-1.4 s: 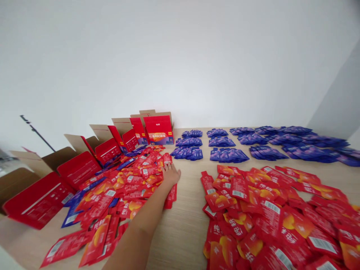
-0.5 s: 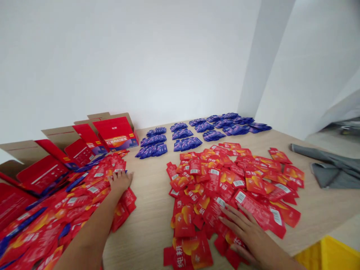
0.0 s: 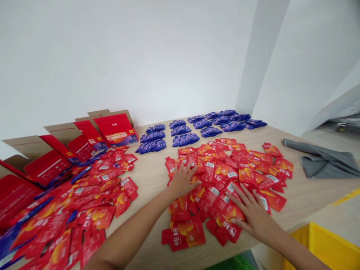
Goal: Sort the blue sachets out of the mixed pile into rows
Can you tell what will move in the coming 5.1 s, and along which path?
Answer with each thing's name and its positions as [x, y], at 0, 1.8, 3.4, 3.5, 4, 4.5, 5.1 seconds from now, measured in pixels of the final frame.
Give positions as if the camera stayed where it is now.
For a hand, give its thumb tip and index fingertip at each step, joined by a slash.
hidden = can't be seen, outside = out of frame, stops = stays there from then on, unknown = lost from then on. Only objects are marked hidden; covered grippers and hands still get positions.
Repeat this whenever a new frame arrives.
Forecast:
pile of red sachets: [222, 184] [197, 170] [196, 183] [193, 184] [185, 185] [177, 184] [162, 186]
right hand: [232, 218]/[227, 195] [253, 180]/[255, 166] [229, 192]/[232, 179] [226, 190]/[228, 178] [224, 188]/[222, 175] [205, 204]/[199, 196] [177, 223]/[177, 201]

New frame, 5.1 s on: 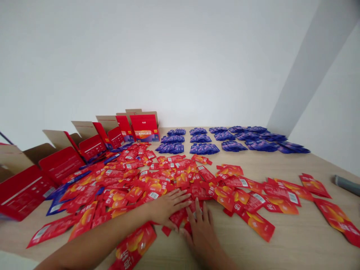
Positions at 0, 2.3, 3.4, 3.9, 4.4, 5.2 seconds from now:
pile of red sachets: [174, 187] [180, 182] [171, 180] stops
stack of red sachets: hidden hidden [219, 198] [215, 187] [218, 184] [217, 184]
right hand: [183, 229]/[187, 208] [279, 198]/[282, 190] [233, 178]/[225, 173] [239, 175]/[236, 174] [222, 178]/[222, 185] [215, 187]/[211, 185]

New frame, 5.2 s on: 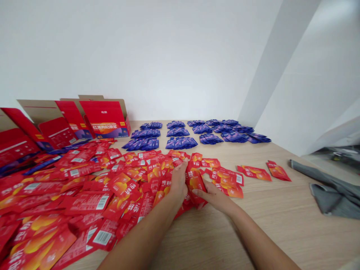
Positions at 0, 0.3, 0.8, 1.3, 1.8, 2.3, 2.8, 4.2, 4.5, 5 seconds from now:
red sachet with orange print: [224, 176] [224, 176] [224, 176] [218, 175] [215, 171] [196, 184] hidden hidden hidden hidden
red sachet with barcode: [236, 178] [236, 178] [236, 178] [236, 178] [236, 178] [236, 178] [226, 177] hidden hidden hidden
red sachet with orange print: [232, 191] [232, 191] [232, 191] [232, 191] [232, 191] [232, 191] [232, 191] [232, 191] [236, 204] [207, 194]
left hand: [191, 158]/[191, 163] [195, 162]/[193, 164] [190, 162]/[199, 165] [188, 167]/[197, 169] [190, 166]/[196, 169] [195, 174]/[199, 172] [192, 170]/[195, 169] [185, 164]/[195, 170] [184, 165]/[194, 168] [190, 167]/[199, 172]
right hand: [193, 190]/[188, 186] [194, 184]/[191, 181] [193, 186]/[192, 184] [219, 178]/[224, 169] [217, 170]/[219, 166] [206, 177]/[205, 175] [226, 179]/[231, 174] [213, 182]/[211, 175] [226, 193]/[227, 188] [207, 171]/[208, 174]

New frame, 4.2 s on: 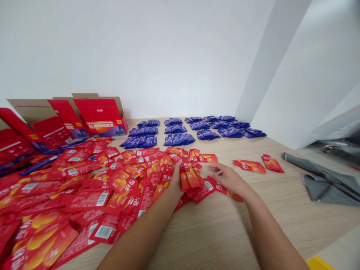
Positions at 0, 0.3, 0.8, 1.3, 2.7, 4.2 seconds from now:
stack of red sachets: [190, 178] [188, 177] [193, 179] [195, 184] [187, 176] [180, 168]
red sachet with orange print: [231, 193] [231, 194] [201, 182] hidden hidden hidden
red sachet with barcode: [204, 190] [204, 190] hidden hidden [218, 176] hidden
left hand: [183, 160]/[193, 165] [182, 161]/[192, 163] [187, 162]/[197, 166] [199, 170]/[198, 169] [180, 159]/[190, 161] [172, 156]/[180, 156]
right hand: [211, 176]/[209, 170] [223, 186]/[224, 181] [204, 166]/[205, 169] [202, 168]/[201, 171] [221, 173]/[221, 175] [198, 196]/[186, 185]

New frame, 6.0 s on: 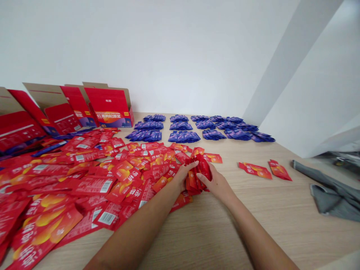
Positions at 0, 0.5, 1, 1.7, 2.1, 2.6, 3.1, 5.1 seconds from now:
stack of red sachets: [197, 175] [199, 177] [199, 176] [194, 171] [182, 161] [183, 162] [187, 165] [200, 181]
red sachet with orange print: hidden hidden hidden hidden [191, 178] [206, 184] [210, 187] hidden
left hand: [199, 163]/[200, 165] [201, 163]/[200, 165] [202, 162]/[199, 165] [189, 158]/[195, 160] [173, 150]/[181, 149] [176, 151]/[184, 152] [180, 152]/[187, 154] unknown
right hand: [198, 173]/[203, 161] [201, 177]/[201, 162] [201, 176]/[201, 163] [214, 163]/[205, 157] [196, 174]/[194, 165] [205, 179]/[205, 172] [209, 179]/[210, 161] [204, 167]/[203, 164]

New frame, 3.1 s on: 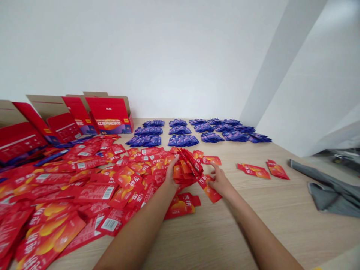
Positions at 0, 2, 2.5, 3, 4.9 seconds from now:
stack of red sachets: [187, 168] [200, 184] [221, 184] [220, 195] [225, 188]
right hand: [209, 181]/[209, 164] [204, 169]/[202, 167] [232, 182]/[234, 163] [224, 196]/[227, 173] [220, 194]/[228, 179]

